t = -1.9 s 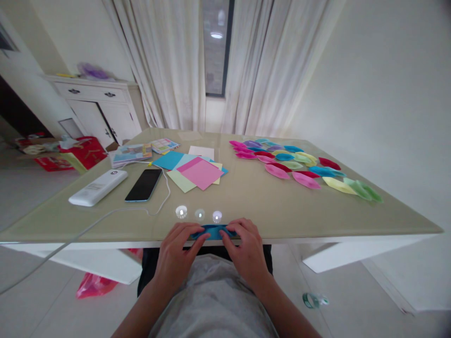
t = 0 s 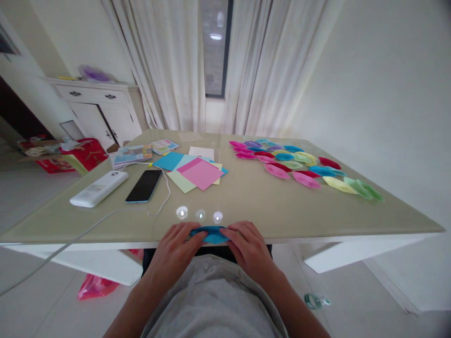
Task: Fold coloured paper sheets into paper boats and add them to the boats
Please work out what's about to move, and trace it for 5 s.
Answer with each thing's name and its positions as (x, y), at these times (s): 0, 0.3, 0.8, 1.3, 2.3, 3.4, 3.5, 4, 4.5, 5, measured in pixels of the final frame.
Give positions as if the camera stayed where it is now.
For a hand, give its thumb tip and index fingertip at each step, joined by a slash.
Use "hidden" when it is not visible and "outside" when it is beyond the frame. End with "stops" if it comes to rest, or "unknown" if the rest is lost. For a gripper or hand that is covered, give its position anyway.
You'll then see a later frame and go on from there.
blue paper boat: (212, 235) (213, 236) (211, 235) (213, 237) (215, 238) (216, 239) (216, 239) (216, 241) stops
left hand: (203, 240)/(206, 235) (207, 241)/(210, 236) (198, 240)/(203, 239) (198, 246)/(199, 245) (188, 253)/(199, 249) (196, 251)/(203, 248) (195, 249)/(202, 249) (194, 249)/(200, 251) (194, 254)/(202, 252) (193, 253)/(202, 251)
right hand: (227, 238)/(219, 232) (227, 239)/(220, 237) (230, 238)/(222, 236) (233, 236)/(226, 239) (234, 238)/(228, 240) (236, 239)/(232, 242) (235, 239)/(232, 243) (235, 242)/(233, 245) (230, 247)/(225, 249) (230, 248)/(227, 253)

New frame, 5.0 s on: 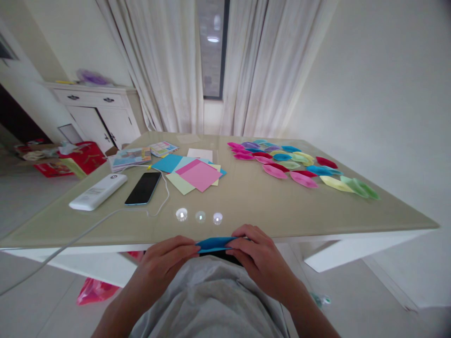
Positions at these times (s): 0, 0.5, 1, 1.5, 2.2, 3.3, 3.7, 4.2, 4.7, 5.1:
blue paper boat: (214, 244) (212, 247) (213, 244) (212, 245) (212, 245) (213, 248) (217, 247) (217, 245) (216, 248) (214, 273)
left hand: (192, 254)/(201, 251) (192, 253)/(196, 254) (192, 250)/(194, 250) (189, 248)/(189, 252) (188, 250)/(193, 253) (198, 255)/(205, 258) (204, 258)/(211, 257) (199, 253)/(207, 255) (198, 257)/(200, 262) (193, 284)/(188, 279)
right hand: (228, 248)/(226, 253) (229, 250)/(226, 253) (230, 250)/(225, 250) (229, 251)/(224, 251) (230, 251)/(224, 251) (227, 254)/(222, 255) (224, 251)/(223, 252) (227, 249)/(230, 250) (232, 253)/(235, 256) (231, 282)/(239, 277)

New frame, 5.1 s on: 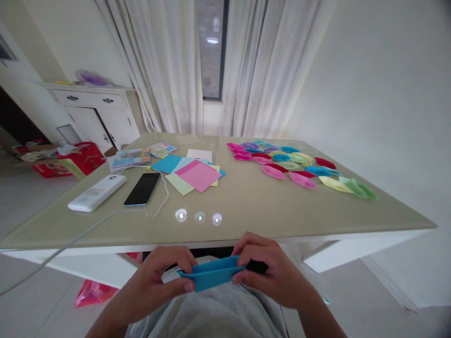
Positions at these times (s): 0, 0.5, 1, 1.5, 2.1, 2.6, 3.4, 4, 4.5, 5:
blue paper boat: (214, 273) (210, 302) (214, 292) (215, 280) (214, 277) (215, 276) (215, 272) (215, 268) (210, 257) (209, 254)
left hand: (192, 285)/(188, 279) (166, 303)/(172, 292) (171, 278)/(179, 291) (181, 278)/(189, 274) (194, 295)/(190, 284) (193, 294)/(189, 284) (200, 289)/(194, 280) (202, 284)/(196, 276) (196, 265)/(197, 242) (194, 257)/(203, 240)
right hand: (230, 282)/(238, 277) (250, 324)/(246, 294) (253, 295)/(249, 279) (235, 317)/(237, 287) (236, 319)/(243, 283) (233, 315)/(241, 285) (231, 303)/(239, 280) (229, 297)/(237, 275) (234, 265)/(232, 268) (226, 256)/(220, 250)

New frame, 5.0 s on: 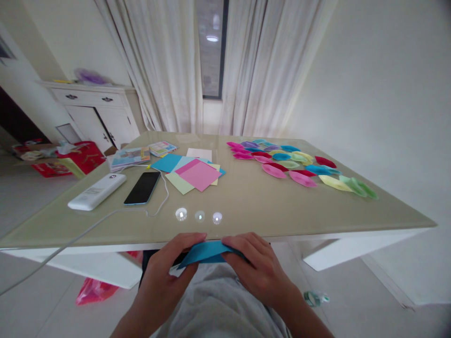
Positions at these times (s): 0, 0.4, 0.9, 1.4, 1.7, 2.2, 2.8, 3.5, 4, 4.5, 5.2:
blue paper boat: (209, 253) (208, 249) (211, 243) (250, 162) (253, 161) stops
light pink paper sheet: (200, 176) (200, 176) (200, 176) (202, 174) (201, 173) (210, 160) (224, 168) (216, 161) (220, 167) (223, 168) (241, 224)
left hand: (194, 255)/(203, 239) (194, 250)/(203, 241) (202, 246)/(207, 234) (204, 184)/(204, 177) (205, 183)/(203, 176) (208, 169)/(205, 166) (208, 175)/(210, 164) (209, 168)/(207, 166) (212, 170)/(206, 162) (213, 169)/(211, 174) (212, 211)/(224, 217)
right hand: (226, 255)/(220, 249) (217, 254)/(209, 252) (224, 250)/(215, 245) (255, 168)/(256, 164) (257, 170)/(257, 165) (224, 164)/(227, 155) (234, 162)/(233, 159) (229, 165)/(228, 164) (229, 166)/(227, 167) (234, 165)/(233, 167) (262, 217)/(262, 216)

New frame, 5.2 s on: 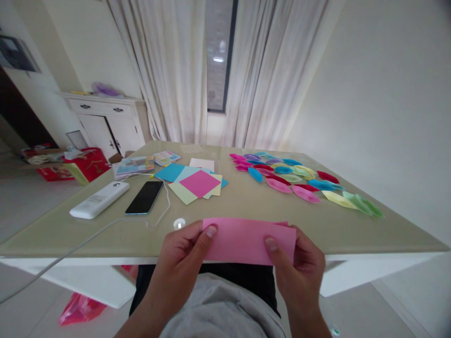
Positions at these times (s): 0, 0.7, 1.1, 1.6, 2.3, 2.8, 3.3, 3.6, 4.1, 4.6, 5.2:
light pink paper sheet: (247, 241) (248, 245) (247, 245) (237, 242) (235, 242) (234, 242) (228, 231) (241, 240) (230, 237) (225, 240) (226, 241)
left hand: (216, 226)/(227, 232) (213, 227)/(223, 243) (212, 227)/(220, 246) (204, 228)/(213, 238) (201, 230)/(208, 240) (200, 231)/(203, 245) (192, 222)/(199, 220) (202, 236)/(208, 238) (197, 234)/(205, 247) (195, 229)/(199, 240) (195, 234)/(203, 250)
right hand: (266, 234)/(267, 233) (269, 235)/(270, 239) (271, 234)/(271, 241) (271, 229)/(281, 239) (271, 230)/(287, 243) (270, 231)/(287, 246) (300, 286)/(242, 246) (209, 256)/(205, 247) (260, 231)/(248, 253) (245, 243)/(236, 257) (238, 242)/(234, 255)

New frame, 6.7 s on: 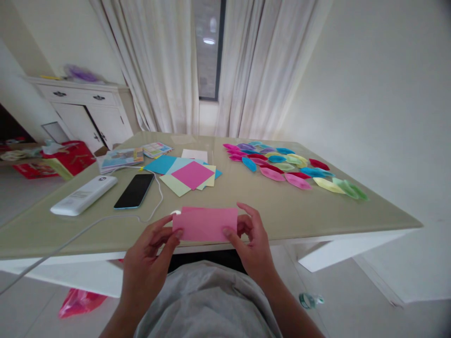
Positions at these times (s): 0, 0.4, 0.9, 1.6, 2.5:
left hand: (181, 230)/(173, 217) (181, 238)/(188, 239) (186, 249)/(201, 242) (198, 235)/(201, 233) (192, 254)/(206, 240)
right hand: (225, 228)/(234, 206) (235, 231)/(232, 236) (233, 246)/(226, 238) (228, 225)/(232, 235) (227, 226)/(232, 233)

